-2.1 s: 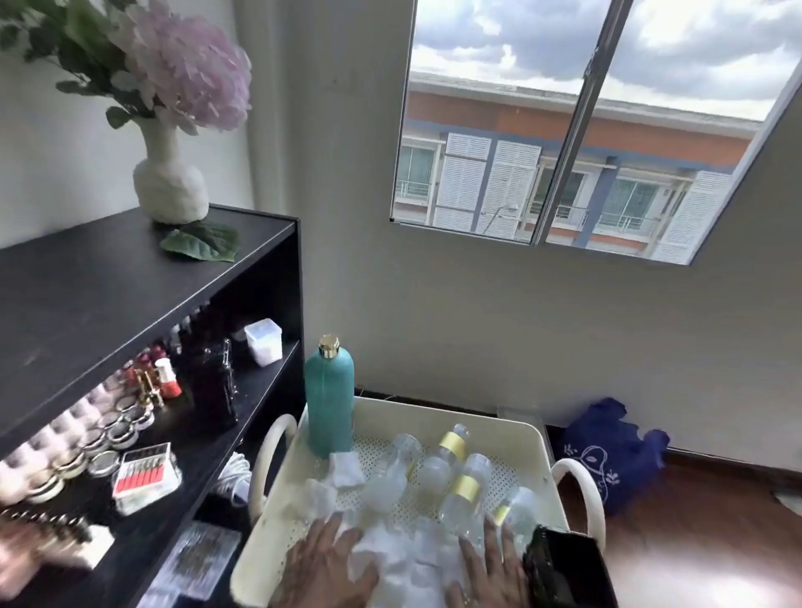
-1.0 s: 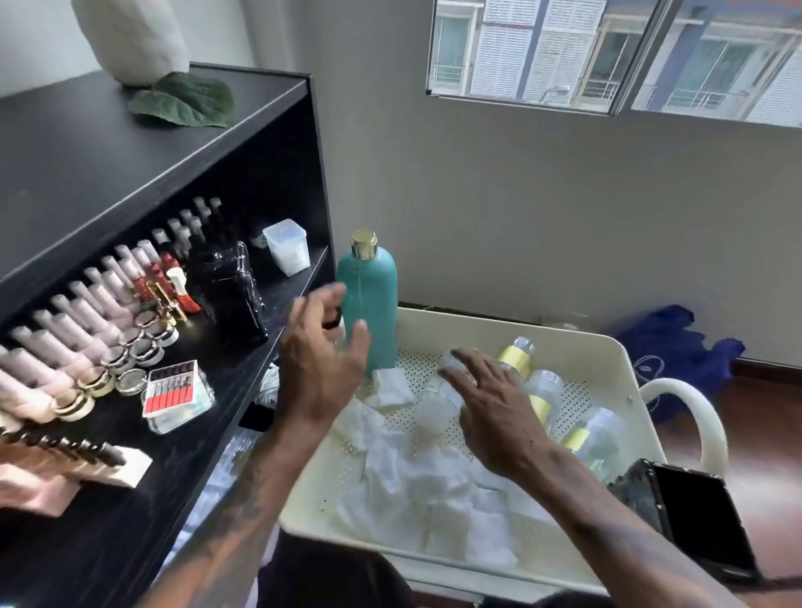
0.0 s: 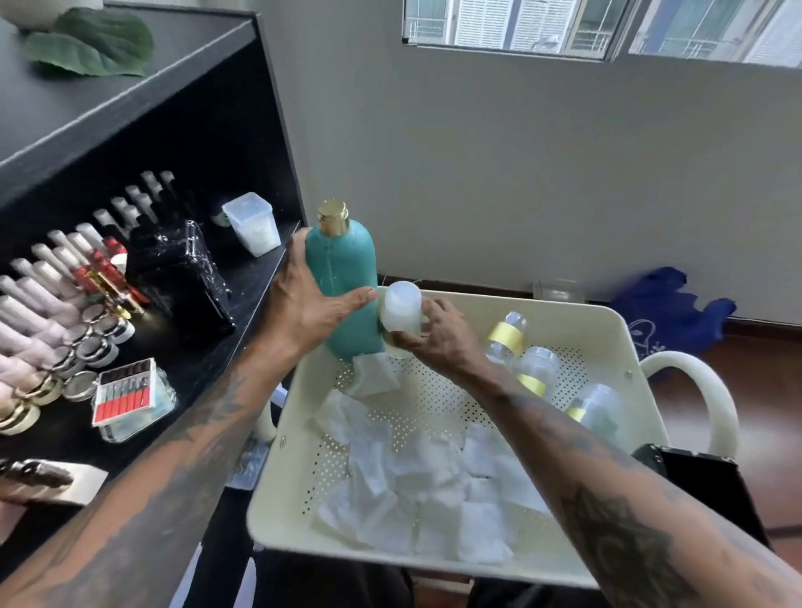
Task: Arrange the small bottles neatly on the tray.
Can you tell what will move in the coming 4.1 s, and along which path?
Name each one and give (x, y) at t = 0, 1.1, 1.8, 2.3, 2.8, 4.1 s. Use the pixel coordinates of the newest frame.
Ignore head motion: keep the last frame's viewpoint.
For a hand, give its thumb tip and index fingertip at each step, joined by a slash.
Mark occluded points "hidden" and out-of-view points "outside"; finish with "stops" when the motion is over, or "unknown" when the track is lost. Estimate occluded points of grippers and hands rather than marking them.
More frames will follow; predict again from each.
small clear bottle with yellow label: (505, 341) (445, 305) (482, 295) (443, 326) stops
small clear bottle with yellow label: (535, 375) (535, 375) (535, 375) (535, 375) (535, 375) (535, 338)
small greenish bottle with yellow label: (589, 412) (589, 412) (589, 412) (589, 412) (589, 412) (576, 347)
left hand: (375, 291)/(319, 231) (374, 294)/(321, 233) (375, 295)/(319, 231) (377, 298)/(311, 223) (511, 375)/(505, 355) (522, 368)/(539, 314)
right hand: (392, 337)/(414, 300) (432, 331)/(459, 283) (473, 314)/(488, 258) (446, 357)/(448, 284) (579, 387)/(627, 389) (556, 361)/(576, 320)

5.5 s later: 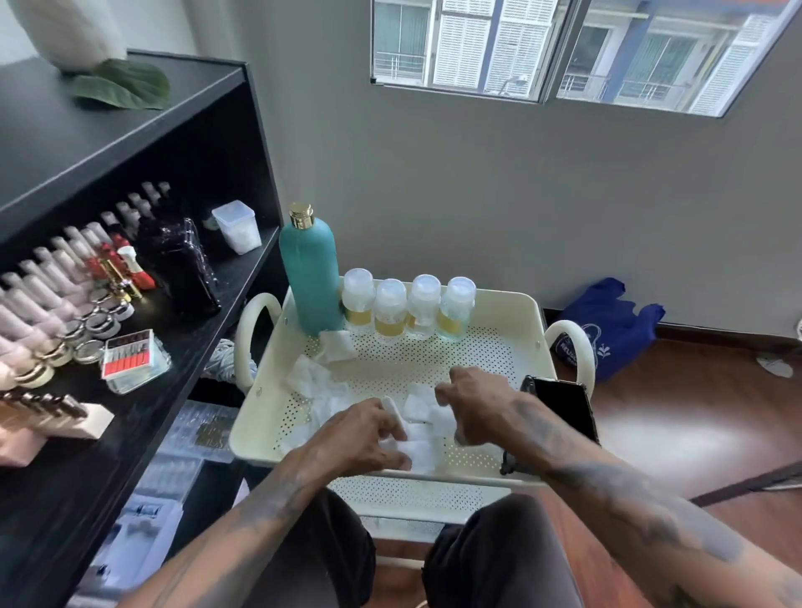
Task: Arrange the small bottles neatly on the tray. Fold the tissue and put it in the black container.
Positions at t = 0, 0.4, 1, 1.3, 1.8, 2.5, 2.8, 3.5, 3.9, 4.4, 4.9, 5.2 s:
white tissue square: hidden (408, 417) (414, 403) (403, 402) (416, 387) (564, 411) (550, 415) (557, 429) (550, 423) stops
left hand: (414, 462)/(405, 443) (362, 409)/(364, 408) (340, 394)/(342, 404) (390, 398)/(378, 425) (377, 420)/(371, 429) (375, 426)/(369, 432) (376, 425)/(369, 432) (376, 425)/(369, 432) (375, 425)/(369, 432) (377, 423)/(369, 430) (367, 409)/(368, 404) (456, 422)/(456, 396)
right hand: (460, 421)/(442, 393) (431, 416)/(422, 418) (430, 399)/(422, 396) (416, 410)/(416, 398) (436, 372)/(432, 368) (584, 378)/(565, 375) (573, 403)/(564, 397) (561, 461)/(544, 421) (553, 407)/(549, 411) (535, 427)/(554, 436) (555, 445)/(549, 396) (576, 451)/(554, 362)

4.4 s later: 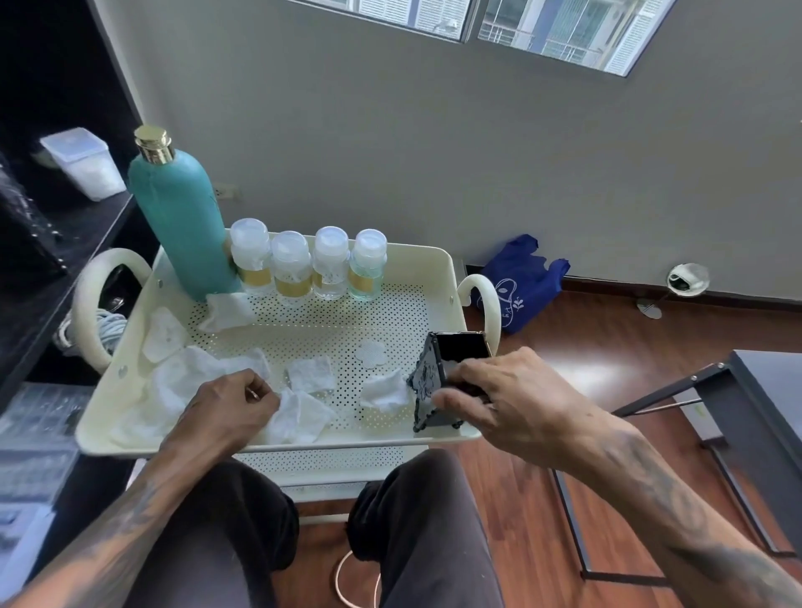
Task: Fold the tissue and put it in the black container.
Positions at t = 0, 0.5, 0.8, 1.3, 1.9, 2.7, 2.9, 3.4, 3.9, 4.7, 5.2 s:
white tissue square: (385, 390) (385, 390) (385, 390) (359, 374) (338, 383) (481, 362) (462, 380) (457, 378) (453, 376) hidden hidden
white tissue square: hidden hidden hidden hidden hidden hidden hidden hidden hidden (338, 382) (444, 342)
left hand: (277, 394)/(269, 403) (263, 381)/(263, 375) (362, 387)/(363, 359) (347, 369)/(351, 361) (321, 371)/(315, 376) (477, 350)/(480, 339) (474, 360)/(477, 357) (431, 388)/(425, 390) (325, 361)/(350, 363) (293, 425)/(282, 412) (293, 423)/(276, 407)
right hand: (436, 388)/(457, 394) (457, 403)/(453, 353) (479, 405)/(461, 318) (472, 412)/(463, 325) (469, 414)/(465, 325) (469, 414)/(467, 328) (470, 413)/(468, 325) (466, 415)/(469, 325) (466, 415)/(466, 319) (342, 388)/(337, 384) (461, 352)/(464, 362)

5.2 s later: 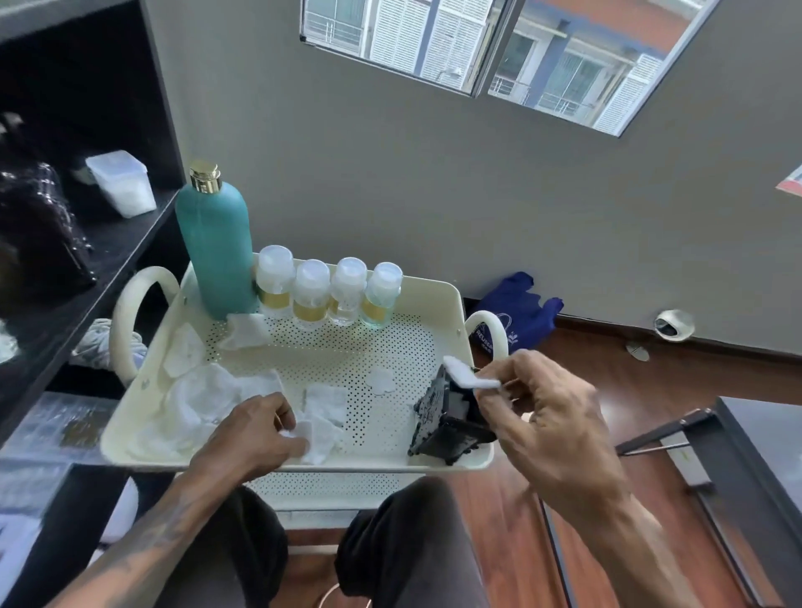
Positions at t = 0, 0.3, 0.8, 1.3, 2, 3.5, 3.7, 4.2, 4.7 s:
white tissue square: (467, 375) (464, 398) (466, 405) (466, 405) (466, 405) (466, 405) (466, 405) hidden hidden
white tissue square: hidden hidden (317, 426) (314, 395) (302, 396) (275, 387) (285, 391) (479, 380) (467, 402)
left hand: (305, 445)/(290, 428) (307, 438)/(293, 417) (306, 412)/(308, 403) (299, 410)/(291, 411) (288, 401)/(291, 396) (272, 382)/(281, 369) (293, 372)/(297, 375) (488, 364)/(478, 360) (463, 388)/(476, 367)
right hand: (482, 385)/(486, 394) (468, 389)/(470, 393) (482, 405)/(467, 359) (471, 434)/(474, 361) (470, 431)/(476, 361) (466, 434)/(475, 361) (468, 433)/(476, 360) (469, 432)/(476, 367) (471, 432)/(479, 360)

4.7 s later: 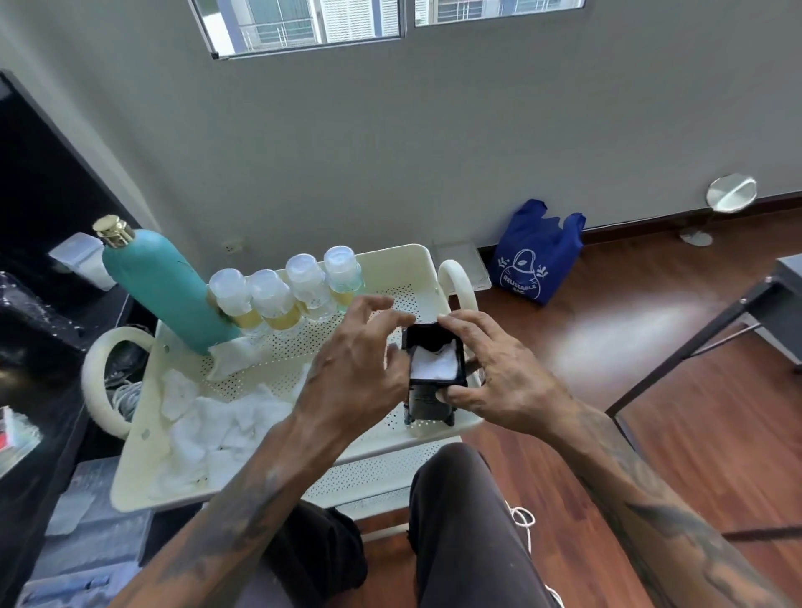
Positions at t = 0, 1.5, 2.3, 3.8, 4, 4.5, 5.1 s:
white tissue square: hidden (304, 378) (290, 376) (441, 367) (441, 367) hidden hidden
white tissue square: hidden hidden hidden (265, 403) (267, 393) (451, 360) (445, 370)
left hand: (405, 352)/(424, 324) (263, 410)/(269, 415) (273, 417)/(269, 416) (257, 407)/(263, 400) (255, 395)/(257, 379) (443, 351)/(440, 345) (434, 370)/(456, 364)
right hand: (443, 391)/(436, 315) (312, 375)/(312, 371) (303, 369)/(301, 372) (450, 400)/(436, 315) (450, 400)/(439, 315) (447, 397)/(443, 311) (444, 396)/(442, 310)

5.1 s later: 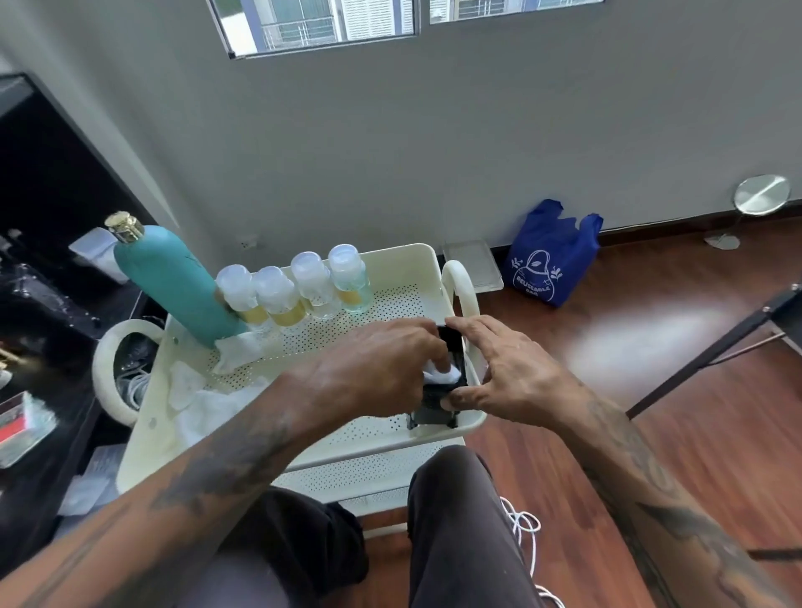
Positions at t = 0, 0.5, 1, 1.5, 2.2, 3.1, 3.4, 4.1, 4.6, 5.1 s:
white tissue square: (321, 408) (321, 408) (321, 408) (314, 412) (326, 378) (399, 372) (423, 370) (423, 370) hidden hidden
white tissue square: (274, 440) (274, 440) (274, 440) (274, 440) (271, 433) (248, 403) (245, 412) (302, 348) (438, 366) (437, 366)
left hand: (429, 372)/(452, 366) (450, 391)/(424, 379) (310, 358)/(348, 353) (292, 453)/(279, 438) (295, 444)/(275, 431) (248, 399)/(261, 399) (266, 413)/(259, 405) (300, 334)/(305, 328) (431, 348)/(429, 341) (403, 408)/(442, 384)
right hand: (440, 398)/(442, 311) (443, 398)/(439, 315) (441, 397)/(443, 309) (307, 420)/(302, 398) (310, 377)/(315, 370) (434, 368)/(443, 373) (440, 357)/(406, 346) (431, 393)/(432, 310) stops

